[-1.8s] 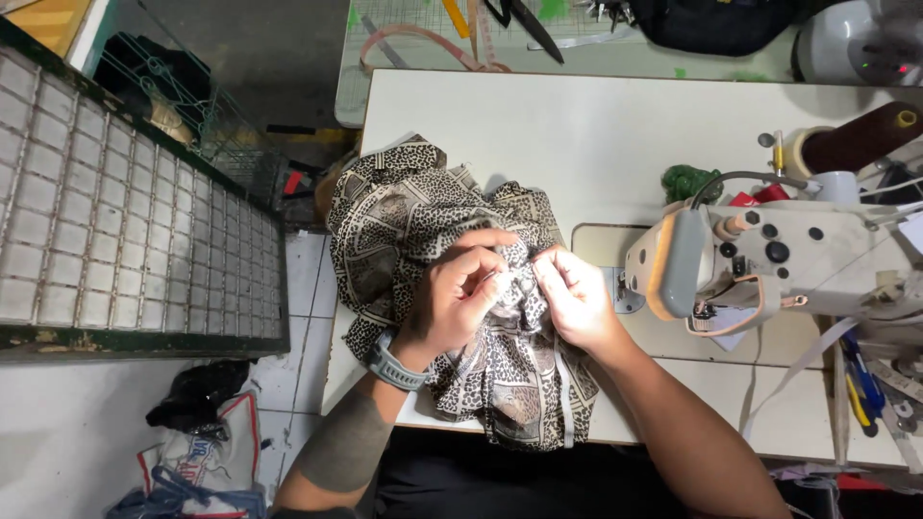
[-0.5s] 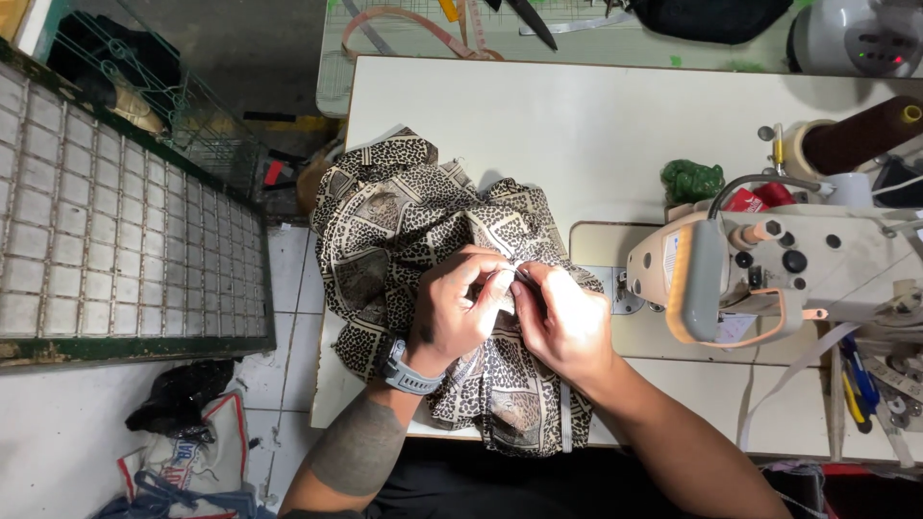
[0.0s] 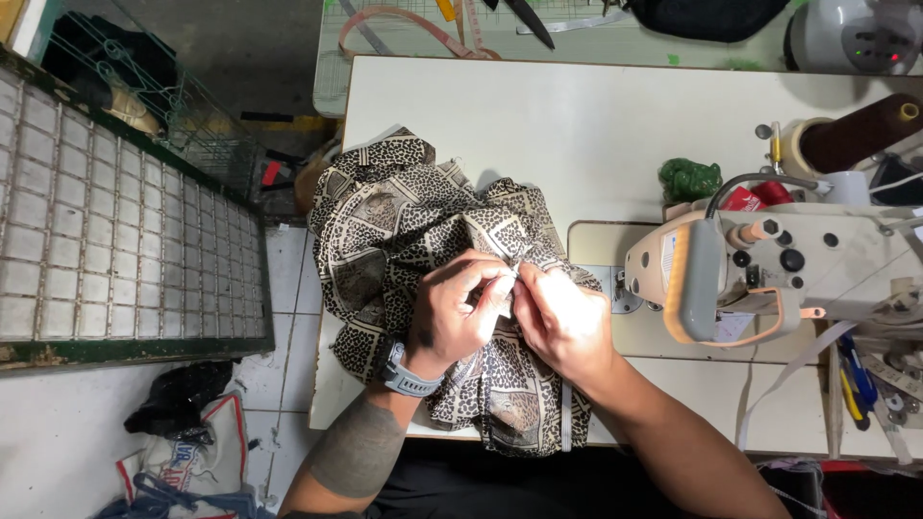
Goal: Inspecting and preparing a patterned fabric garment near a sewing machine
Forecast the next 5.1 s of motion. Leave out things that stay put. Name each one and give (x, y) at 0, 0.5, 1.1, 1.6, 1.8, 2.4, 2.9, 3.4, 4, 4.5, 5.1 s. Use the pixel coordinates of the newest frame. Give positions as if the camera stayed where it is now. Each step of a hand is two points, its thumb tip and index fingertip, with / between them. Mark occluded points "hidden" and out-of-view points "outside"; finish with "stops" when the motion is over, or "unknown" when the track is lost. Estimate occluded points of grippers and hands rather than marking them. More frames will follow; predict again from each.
small metal thread snips: (541, 283) (559, 286) (562, 270) (515, 297) (529, 284) (529, 280) (528, 281) (545, 276) (565, 271) hidden hidden
left hand: (508, 275)/(509, 285) (503, 276)/(501, 284) (503, 275)/(501, 279) (497, 268)/(501, 268) (499, 269)/(501, 269) (503, 271)/(504, 272) (506, 273)/(507, 274) (508, 277)/(510, 279) (498, 274)/(502, 284) (490, 269)/(499, 273) (478, 275)/(488, 276)
right hand: (520, 284)/(514, 269) (518, 276)/(521, 277) (531, 262)/(532, 273) (511, 308)/(509, 288) (521, 285)/(525, 265) (521, 281)/(521, 266) (520, 284)/(519, 267) (520, 285)/(519, 278) (532, 263)/(534, 271) (535, 288)/(525, 274) (499, 314)/(486, 304)

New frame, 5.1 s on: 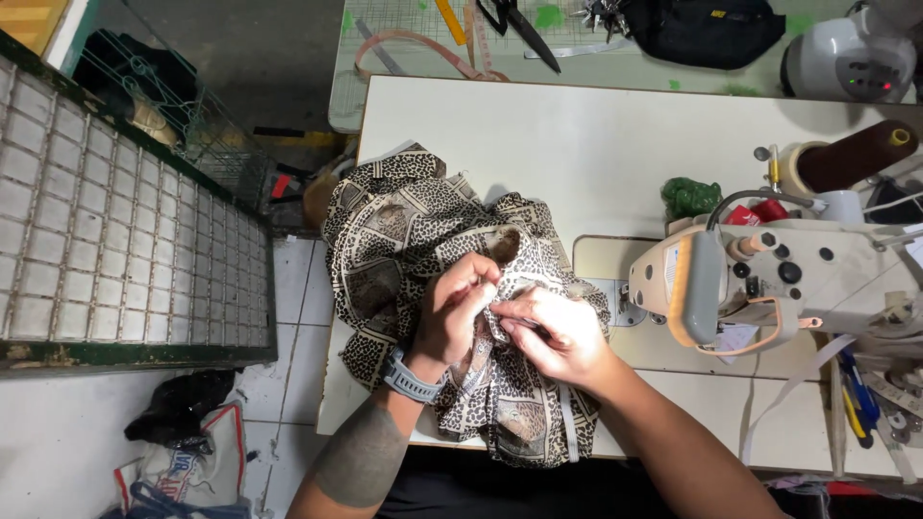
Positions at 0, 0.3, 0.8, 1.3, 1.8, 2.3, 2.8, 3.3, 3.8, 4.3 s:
small metal thread snips: hidden hidden hidden (567, 311) (546, 326) (575, 313) hidden hidden hidden hidden
left hand: (487, 284)/(496, 285) (495, 278)/(504, 280) (497, 295)/(507, 303) (499, 295)/(505, 305) (503, 299)/(509, 313) (489, 294)/(494, 307) (500, 302)/(504, 311) (504, 313)/(507, 321) (482, 295)/(492, 299) (469, 285)/(483, 274)
right hand: (507, 320)/(494, 311) (527, 309)/(514, 303) (525, 304)/(521, 295) (547, 295)/(544, 296) (521, 327)/(533, 318) (546, 301)/(548, 305) (521, 307)/(517, 303) (516, 329)/(510, 331) (496, 336)/(527, 292) (542, 281)/(534, 296)

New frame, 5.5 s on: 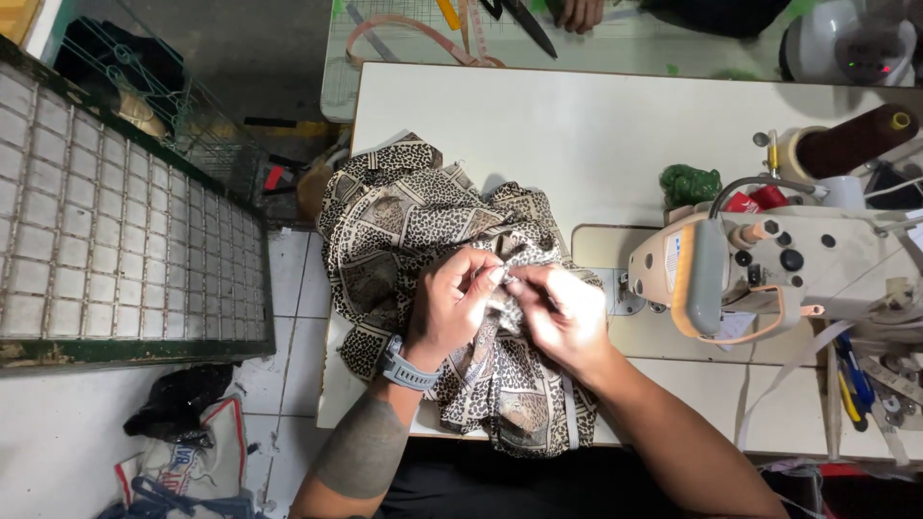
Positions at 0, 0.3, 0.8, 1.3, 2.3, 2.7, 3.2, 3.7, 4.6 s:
small metal thread snips: (525, 287) (528, 281) (532, 271) (536, 262) (536, 261) (536, 260) (535, 259) (547, 264) (569, 272)
left hand: (497, 266)/(500, 266) (499, 264)/(502, 276) (514, 244)/(518, 245) (509, 247)/(513, 248) (511, 246)/(517, 249) (508, 243)/(517, 248) (512, 247)/(517, 252) (516, 250)/(518, 255) (524, 261)/(522, 252)
right hand: (510, 284)/(510, 274) (539, 255)/(531, 262) (569, 242)/(568, 229) (523, 270)/(531, 255) (529, 265)/(535, 258) (531, 263)/(535, 257) (531, 261)/(536, 255) (531, 260)/(532, 249) (535, 260)/(538, 262)

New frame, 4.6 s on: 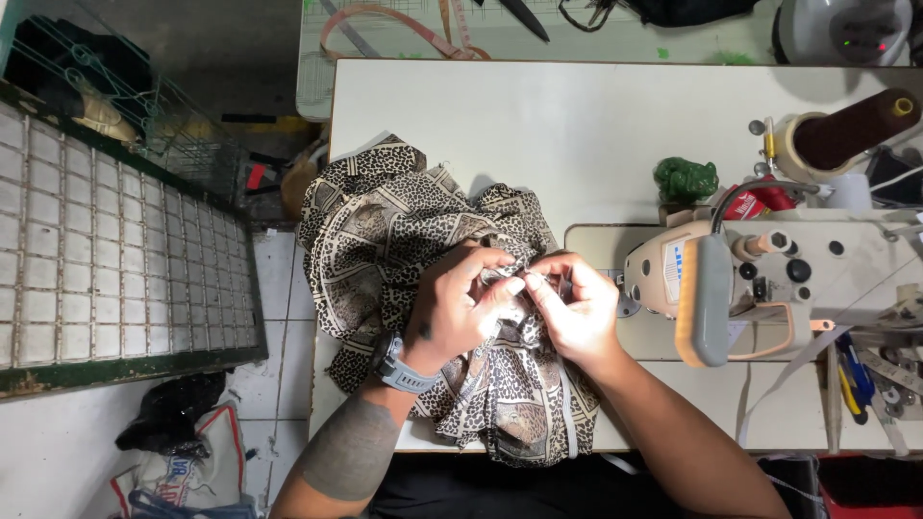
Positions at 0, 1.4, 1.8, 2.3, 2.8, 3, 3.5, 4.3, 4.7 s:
small metal thread snips: (562, 284) hidden (565, 300) (560, 281) (557, 265) (561, 267) (568, 266) (582, 266) (531, 281)
left hand: (514, 277)/(513, 267) (501, 315)/(505, 306) (505, 318)/(506, 310) (491, 295)/(490, 288) (518, 265)/(508, 266) (516, 267)/(509, 261) (507, 261)/(512, 258) (508, 264)/(512, 266) (507, 270)/(511, 277)
right hand: (526, 271)/(530, 273) (521, 298)/(515, 292) (540, 289)/(535, 296) (543, 289)/(544, 295) (511, 276)/(535, 246) (515, 283)/(539, 247) (518, 289)/(537, 252) (568, 266)/(572, 243) (520, 293)/(528, 268)

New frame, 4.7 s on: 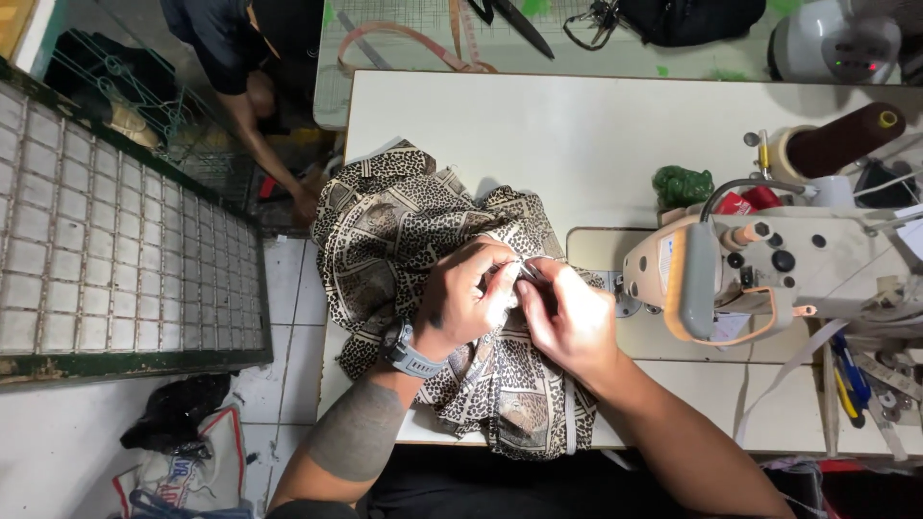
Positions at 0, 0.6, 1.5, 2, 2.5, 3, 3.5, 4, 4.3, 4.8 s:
small metal thread snips: (534, 275) (538, 273) (534, 271) (548, 270) (561, 269) (572, 261) (573, 265) (574, 255) (527, 290) (561, 278)
right hand: (523, 287)/(531, 263) (532, 280)/(534, 262) (531, 278)/(532, 261) (532, 279)/(529, 257) (527, 278)/(544, 249) (548, 258)/(549, 268) (551, 261)/(552, 271) (548, 253)/(555, 251) (519, 298)/(523, 283) (540, 272)/(540, 270)

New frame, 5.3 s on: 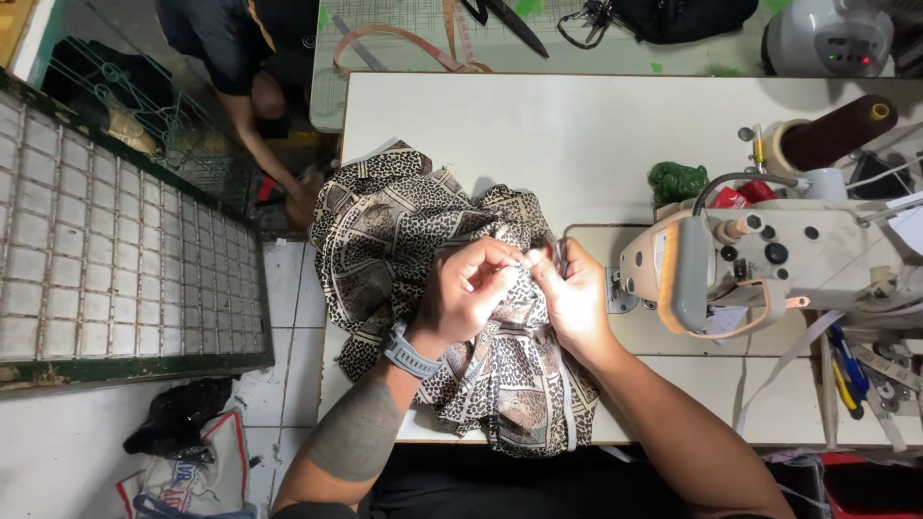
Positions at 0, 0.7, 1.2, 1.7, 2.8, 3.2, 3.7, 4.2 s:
small metal thread snips: (561, 258) (526, 270) (526, 270) (524, 270) (526, 271) (525, 271) (524, 270) hidden
right hand: (537, 253)/(541, 259) (522, 284)/(525, 266) (522, 279)/(523, 262) (523, 279)/(522, 264) (524, 279)/(523, 264) (521, 279)/(523, 264) (524, 278)/(525, 261) (525, 282)/(527, 269)

